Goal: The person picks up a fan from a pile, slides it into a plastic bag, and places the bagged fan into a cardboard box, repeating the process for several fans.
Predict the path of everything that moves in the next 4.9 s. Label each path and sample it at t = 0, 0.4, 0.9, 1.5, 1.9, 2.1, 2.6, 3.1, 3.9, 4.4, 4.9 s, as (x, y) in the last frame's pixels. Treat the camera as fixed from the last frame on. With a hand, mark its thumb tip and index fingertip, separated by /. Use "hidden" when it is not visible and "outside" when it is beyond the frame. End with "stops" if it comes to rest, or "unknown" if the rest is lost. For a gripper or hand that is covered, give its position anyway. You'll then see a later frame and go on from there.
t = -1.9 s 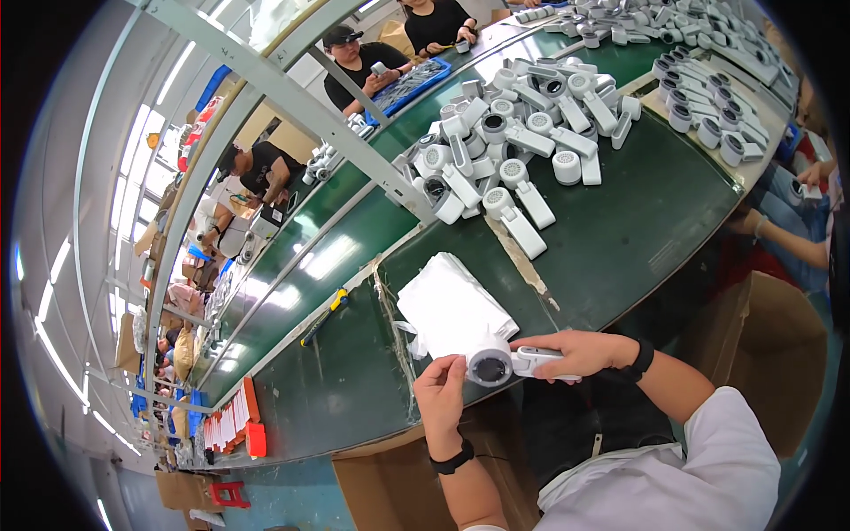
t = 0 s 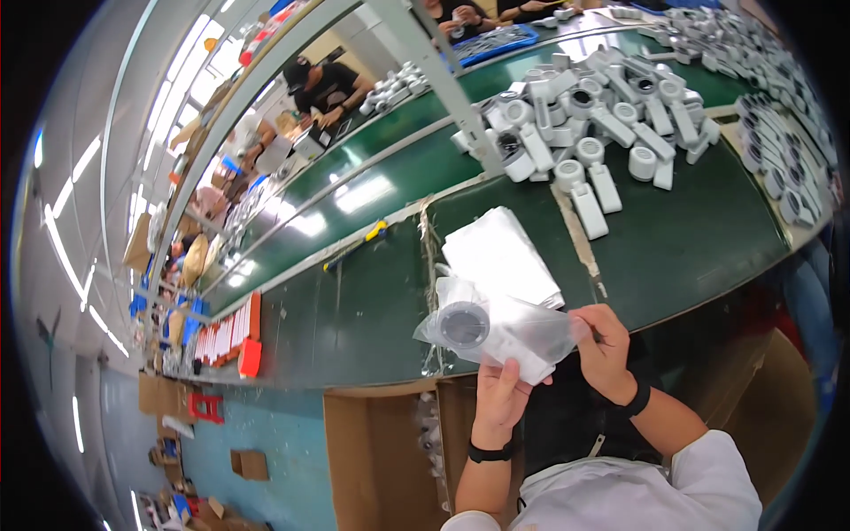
white handheld fan: (491, 340) (393, 356) (385, 311) (399, 307) stops
white handheld fan: (582, 196) (582, 196) (582, 196) (586, 197) (609, 256) (584, 283) (570, 281) (572, 268) (581, 346) (567, 327) (568, 321)
clear plastic bag: (494, 331) (391, 348) (383, 306) (398, 306) stops
clear plastic bag: hidden hidden hidden hidden hidden (512, 275) (529, 296) (526, 289) (555, 294) (550, 298) (555, 309)
left hand: (514, 358)/(514, 329) (423, 365)/(414, 356) (397, 326)/(373, 323) (521, 306)/(515, 302) (515, 300)/(512, 297) (506, 293)/(504, 288) (523, 303)/(522, 300) (490, 302)/(494, 296) (526, 290)/(530, 289) (535, 308)/(536, 303) (550, 317)/(548, 310)
right hand: (573, 322)/(570, 316) (568, 325)/(565, 322) (575, 304)/(578, 287) (591, 224)/(603, 197) (606, 285)/(594, 269) (573, 313)/(575, 297) (550, 321)/(558, 299) (555, 302)/(566, 284) (598, 356)/(588, 300) (579, 341)/(569, 302) (564, 328)/(557, 300)

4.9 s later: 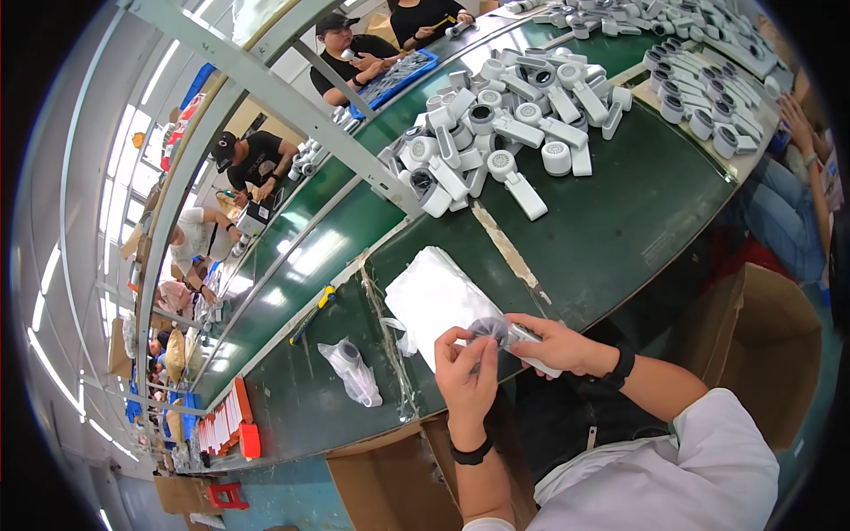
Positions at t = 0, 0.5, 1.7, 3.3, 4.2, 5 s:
white handheld fan: (513, 341) (512, 323) (330, 404) (340, 382) stops
white handheld fan: (515, 185) (515, 185) (515, 185) (507, 204) (502, 301) (535, 328)
clear plastic bag: (491, 337) (499, 314) (328, 398) (337, 381) stops
clear plastic bag: hidden hidden hidden (443, 310) (479, 340) (483, 333)
left hand: (492, 344)/(488, 339) (505, 371)/(504, 357) (358, 414)/(351, 411) (450, 330)/(448, 325) (468, 334)/(465, 326) (469, 332)/(474, 330)
right hand: (513, 348)/(501, 322) (520, 326)/(509, 300) (533, 324)/(531, 322) (541, 234)/(532, 207) (500, 353)/(506, 328) (555, 356)/(544, 327)

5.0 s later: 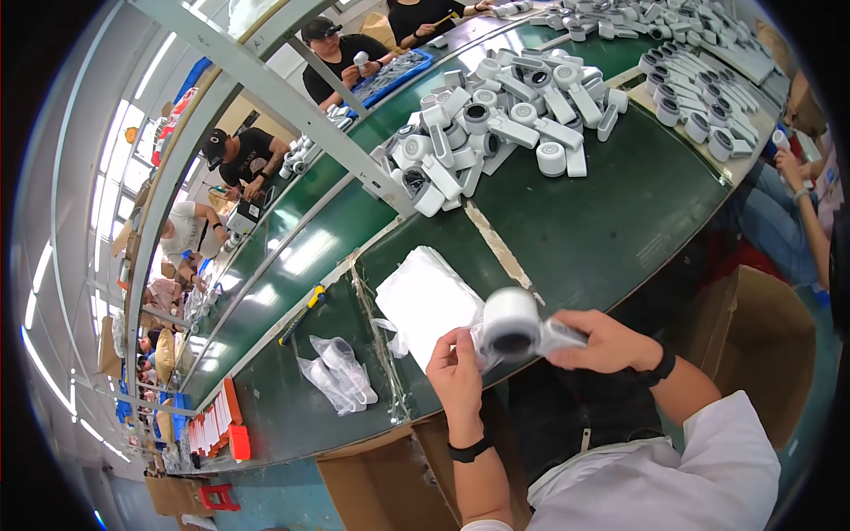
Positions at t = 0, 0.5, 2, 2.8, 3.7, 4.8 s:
white handheld fan: (530, 329) (519, 355) (499, 328) (454, 355) (309, 405) (320, 390)
clear plastic bag: (475, 335) (486, 344) (494, 323) (458, 345) (305, 403) (317, 390)
left hand: (462, 333)/(466, 331) (471, 344)/(474, 335) (525, 354)/(521, 347) (475, 373)/(479, 344) (331, 416)/(317, 421) (438, 337)/(434, 333)
right hand: (550, 358)/(538, 328) (543, 367)/(512, 330) (517, 351)/(510, 304) (523, 325)/(516, 319) (513, 339)/(512, 336) (551, 173)/(555, 137)

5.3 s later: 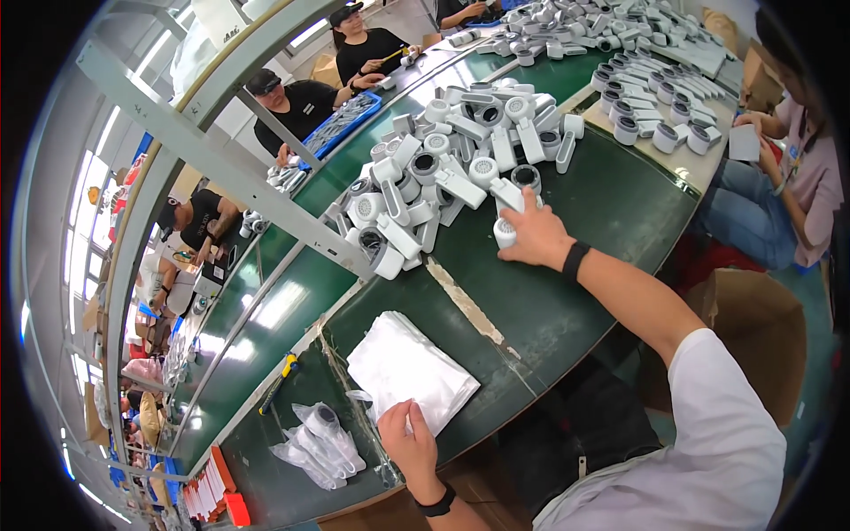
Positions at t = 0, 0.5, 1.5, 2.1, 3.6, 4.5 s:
white handheld fan: (499, 186) (486, 252) (477, 327) (508, 424) (343, 483) (292, 470)
white handheld fan: (506, 226) (514, 281) stops
white handheld fan: (530, 194) (529, 239) (533, 246) stops
clear plastic bag: hidden (414, 375) (439, 386) (466, 387) (349, 472) (290, 467)
left hand: (412, 407)/(409, 404) (438, 404)/(423, 398) (417, 403)/(417, 396) (445, 391)/(447, 386) (363, 488)/(341, 476) (346, 434)/(306, 447)
right hand: (508, 257)/(505, 216) (493, 269)/(496, 233) (482, 377)/(484, 351) (538, 427)/(504, 372) (494, 418)/(491, 412) (494, 410)/(492, 406)

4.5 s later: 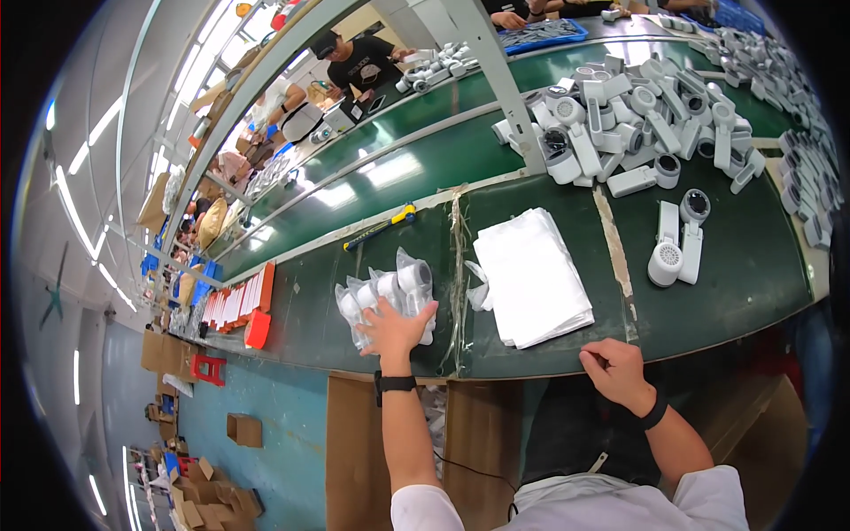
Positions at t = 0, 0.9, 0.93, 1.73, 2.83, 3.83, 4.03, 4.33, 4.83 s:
white handheld fan: (417, 292) (404, 295) (403, 295) (418, 428) hidden hidden hidden hidden hidden
white handheld fan: (392, 292) (383, 295) (382, 296) (406, 432) hidden hidden hidden hidden hidden
white handheld fan: (369, 300) (365, 301) (365, 302) (397, 437) hidden hidden hidden hidden hidden
white handheld fan: (353, 313) (349, 308) (350, 308) (393, 445) hidden hidden hidden hidden hidden
white handheld fan: (667, 246) (667, 246) (667, 246) (667, 246) (667, 246) (667, 246) (656, 244) (648, 247) (631, 315)
clear plastic bag: (416, 289) (405, 293) (405, 294) (419, 428) hidden hidden hidden hidden hidden
clear plastic bag: (390, 291) (381, 293) (381, 294) (405, 431) hidden hidden hidden hidden hidden
clear plastic bag: (368, 297) (361, 302) (361, 303) (392, 435) hidden hidden hidden hidden hidden
clear plastic bag: (351, 311) (347, 307) (347, 307) (390, 444) hidden hidden hidden hidden hidden
clear plastic bag: hidden hidden hidden hidden hidden hidden hidden (537, 279) (571, 302)
left hand: (428, 304)/(376, 299) (404, 319)/(378, 315) (403, 319)/(377, 315) (429, 446)/(411, 449) (448, 419)/(443, 420) (544, 308)/(538, 299) (539, 307)/(533, 298) (536, 309)/(530, 303) (570, 320)/(567, 316)
right hand: (585, 355)/(586, 351) (590, 353)/(591, 350) (590, 352)/(591, 350) (535, 377)/(535, 363) (530, 385)/(540, 371) (686, 235)/(675, 219) (671, 249)/(650, 233) (658, 251)/(641, 238) (594, 346)/(608, 321)

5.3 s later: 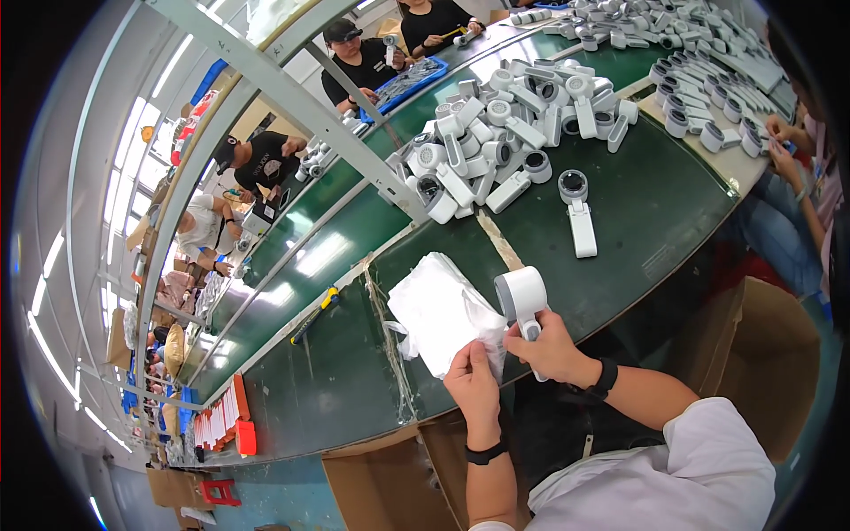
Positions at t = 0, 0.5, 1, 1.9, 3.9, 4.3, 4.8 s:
white handheld fan: (526, 312) (532, 298) (545, 370) (522, 343) (364, 383) stops
white handheld fan: (579, 211) (579, 211) (579, 211) (579, 211) (551, 251) (546, 288) (534, 347)
clear plastic bag: (483, 332) (486, 340) (493, 313) (505, 329) (364, 382) stops
clear plastic bag: hidden hidden hidden hidden hidden (450, 312) (476, 340)
left hand: (477, 343)/(481, 339) (450, 348)/(457, 338) (471, 333)/(479, 329) (520, 353)/(516, 346) (465, 344)/(455, 340) (455, 337)/(452, 336) (467, 353)/(467, 349)
right hand: (504, 339)/(513, 329) (517, 328)/(521, 313) (560, 397)/(532, 342) (519, 359)/(511, 324) (576, 281)/(560, 252) (551, 324)/(544, 309) (536, 382)/(532, 366)

